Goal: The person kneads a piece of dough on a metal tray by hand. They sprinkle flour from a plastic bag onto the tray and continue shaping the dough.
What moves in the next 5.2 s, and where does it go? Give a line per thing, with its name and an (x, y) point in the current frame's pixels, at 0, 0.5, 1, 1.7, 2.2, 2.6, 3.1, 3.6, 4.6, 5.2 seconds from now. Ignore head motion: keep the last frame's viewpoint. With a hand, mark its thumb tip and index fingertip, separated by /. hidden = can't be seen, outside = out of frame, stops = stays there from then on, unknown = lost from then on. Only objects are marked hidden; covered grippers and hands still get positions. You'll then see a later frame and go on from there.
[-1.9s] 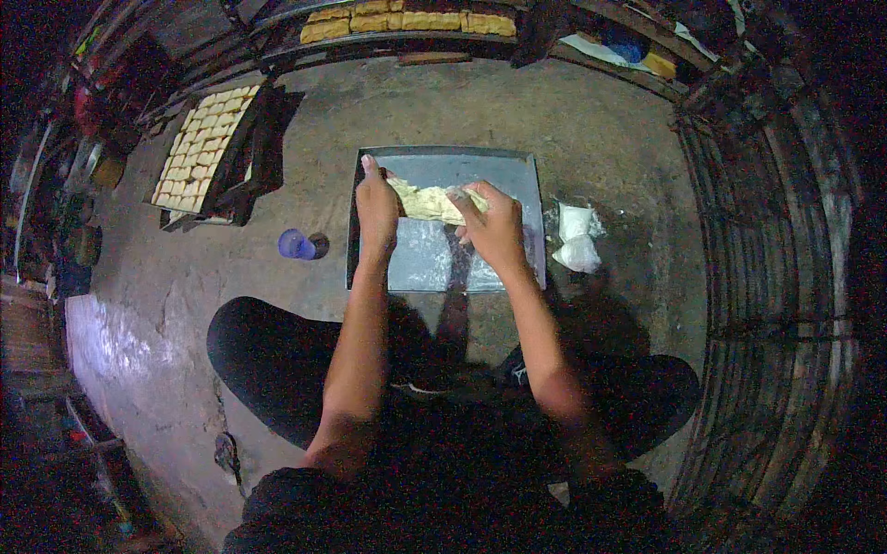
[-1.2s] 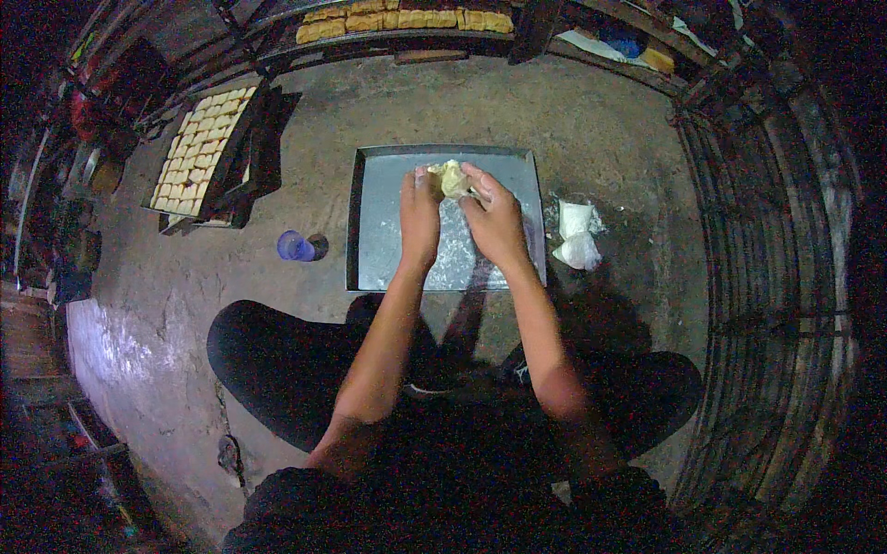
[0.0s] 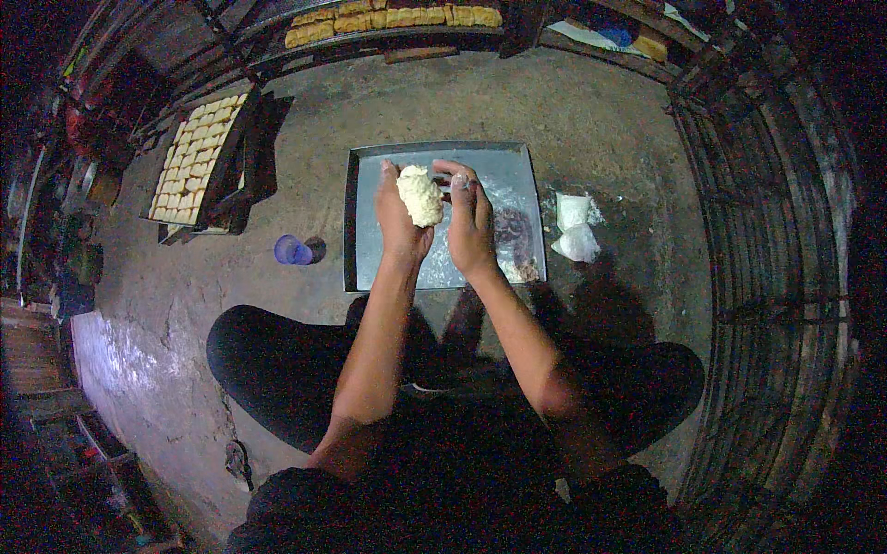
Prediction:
pale dough piece: (420, 197) (465, 198) (472, 185) (446, 211) (433, 217) (483, 194) (460, 196) (436, 198) (448, 205) (442, 195)
left hand: (386, 165)/(412, 166) (433, 163)/(466, 173) (446, 174)/(484, 176) (404, 177)/(436, 156) (385, 181)/(412, 197) (444, 166)/(459, 150) (459, 178)/(475, 162) (396, 169)/(439, 175) (425, 179)/(463, 161) (413, 162)/(458, 161)
right hand: (463, 176)/(440, 166) (489, 151)/(481, 140) (500, 168)/(472, 164) (461, 178)/(458, 170) (468, 186)/(461, 162) (519, 154)/(484, 169) (489, 156)/(477, 159) (432, 209)/(436, 159) (479, 154)/(473, 153) (447, 186)/(436, 183)

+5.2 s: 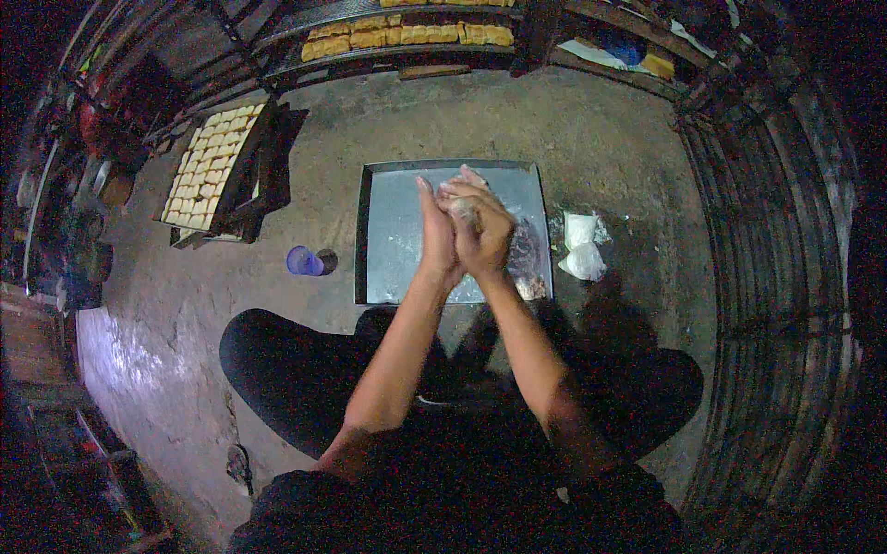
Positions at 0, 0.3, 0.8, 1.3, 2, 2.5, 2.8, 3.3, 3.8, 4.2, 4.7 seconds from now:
pale dough piece: (453, 212) (503, 226) (471, 237) (447, 217) (457, 222) (471, 212) (476, 210) (475, 215) (473, 218) (456, 234) (452, 237)
left hand: (426, 179)/(469, 179) (450, 191)/(494, 186) (456, 188)/(494, 180) (419, 171)/(447, 191) (419, 179)/(484, 175) (451, 174)/(468, 184) (437, 183)/(452, 163) (452, 195)/(469, 194) (464, 190)/(476, 200) (446, 209)/(458, 217) (437, 211)/(454, 220)
right hand: (458, 204)/(448, 201) (540, 172)/(522, 208) (486, 181)/(509, 155) (448, 220)/(463, 169) (467, 206)/(468, 152) (492, 178)/(511, 138) (494, 186)/(469, 196) (461, 187)/(475, 164) (516, 284)/(518, 299) (509, 281)/(507, 298) (507, 286)/(509, 299)

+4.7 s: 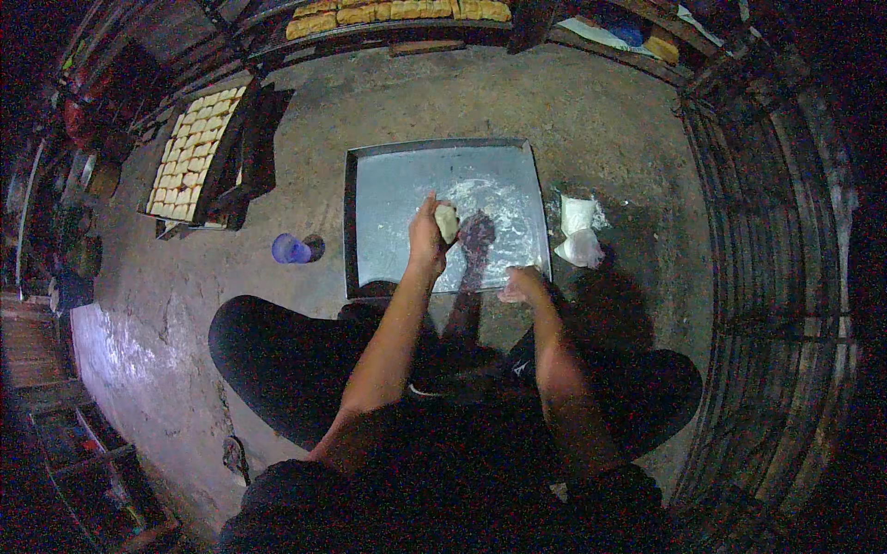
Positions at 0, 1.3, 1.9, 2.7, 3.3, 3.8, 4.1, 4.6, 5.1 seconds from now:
pale dough piece: (445, 222) (457, 238) (451, 258) (468, 243) (445, 247) (435, 252) (438, 252) (453, 254) (449, 260)
left hand: (429, 194)/(447, 203) (458, 229)/(458, 229) (441, 238)/(443, 254) (438, 306)/(419, 276) (431, 292)/(430, 279) (432, 299)/(427, 280) (432, 301)/(424, 281) (440, 227)/(443, 247) (429, 227)/(438, 255)
right hand: (502, 269)/(504, 283) (491, 242)/(498, 237) (458, 239)/(466, 238) (473, 260)/(474, 232) (456, 261)/(448, 238) (448, 262)/(438, 243) (449, 262)/(439, 247) (453, 234)/(457, 234) (455, 219)/(459, 250)

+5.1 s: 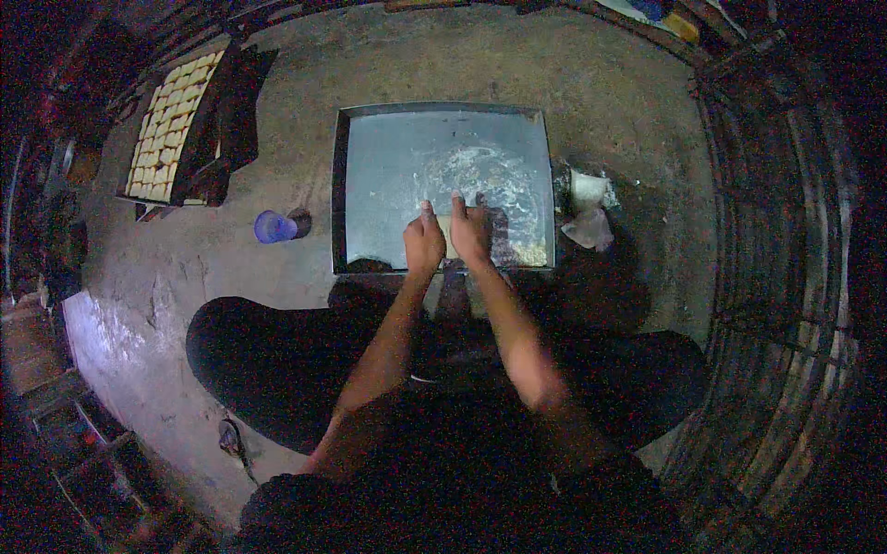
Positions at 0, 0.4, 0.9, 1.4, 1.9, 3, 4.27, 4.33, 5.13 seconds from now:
pale dough piece: (446, 238) (450, 230) (444, 226) (415, 207) (424, 201) (442, 231) (423, 229) stops
left hand: (426, 202)/(434, 231) (423, 194)/(446, 215) (415, 190)/(460, 195) (378, 186)/(413, 194) (403, 173)/(423, 203) (441, 214)/(441, 226) (467, 264)/(434, 220) (467, 265)/(434, 220) (439, 234)/(425, 207)
right hand: (454, 194)/(457, 226) (454, 187)/(451, 209) (457, 184)/(475, 170) (429, 211)/(429, 194) (439, 188)/(424, 194) (452, 207)/(455, 210) (554, 217)/(557, 213) (563, 221)/(568, 218) (605, 240)/(613, 239)

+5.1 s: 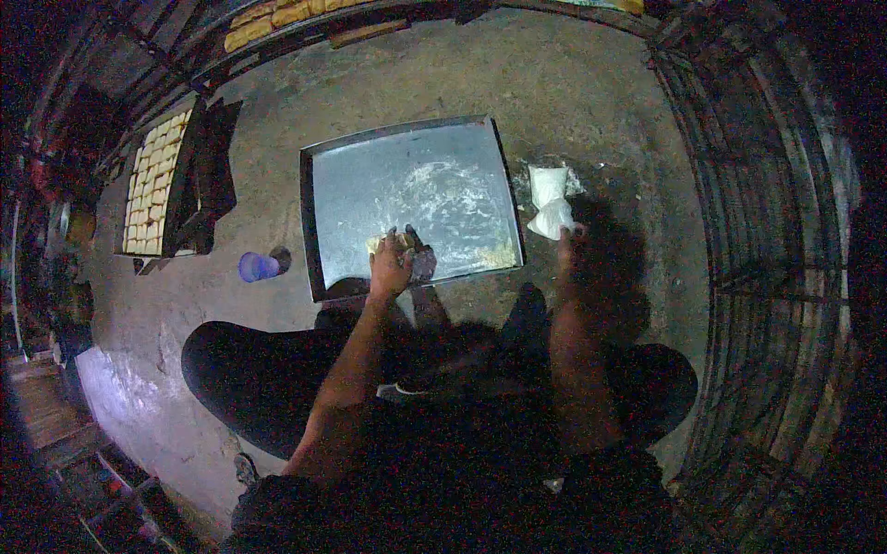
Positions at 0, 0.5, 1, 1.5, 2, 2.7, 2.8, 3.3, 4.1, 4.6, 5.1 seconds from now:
clear plastic flour bag: (553, 219) (568, 215) (560, 210) (548, 185) (464, 232) (468, 255) (468, 256) (469, 256) (471, 249) (469, 244) (474, 238)
left hand: (408, 252)/(392, 228) (422, 236)/(408, 217) (410, 266)/(398, 238) (416, 279)/(405, 245) (455, 242)/(461, 241) (482, 277)/(472, 273) (481, 274)/(471, 276) (481, 271)/(476, 272) (483, 262)/(480, 257) (484, 256)/(484, 253) (488, 250)/(489, 246)
right hand: (567, 228)/(577, 226) (584, 189)/(598, 181) (565, 214)/(588, 206) (545, 186)/(557, 188) (460, 213)/(465, 210) (452, 222)/(460, 220) (452, 223)/(459, 222) (452, 222)/(460, 221) (458, 215)/(475, 217) (455, 210)/(472, 212) (460, 205)/(476, 209)

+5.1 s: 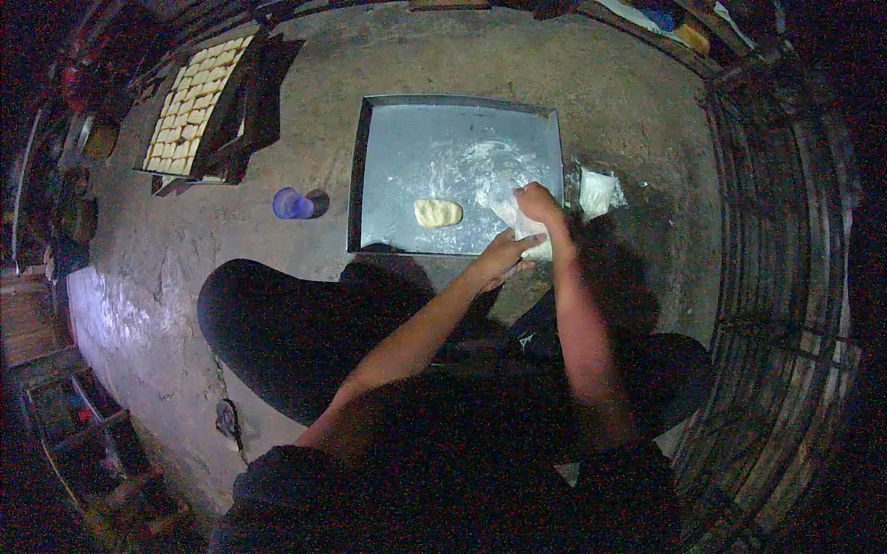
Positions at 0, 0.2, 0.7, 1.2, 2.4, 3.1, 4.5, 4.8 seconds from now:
clear plastic flour bag: (521, 223) (520, 224) (523, 224) (525, 227) (538, 234) (592, 175) (600, 209) (600, 209)
left hand: (541, 236)/(537, 233) (540, 235)/(537, 233) (542, 236)/(539, 234) (543, 240)/(539, 232) (542, 265)/(531, 232) (499, 224)/(487, 204) (284, 209)/(279, 243) (307, 210)/(270, 219)
right hand: (510, 189)/(523, 197) (510, 188)/(523, 197) (510, 188)/(525, 194) (513, 188)/(527, 196) (555, 206)/(542, 209) (611, 183)/(615, 173) (526, 186)/(531, 172) (501, 219)/(508, 204)

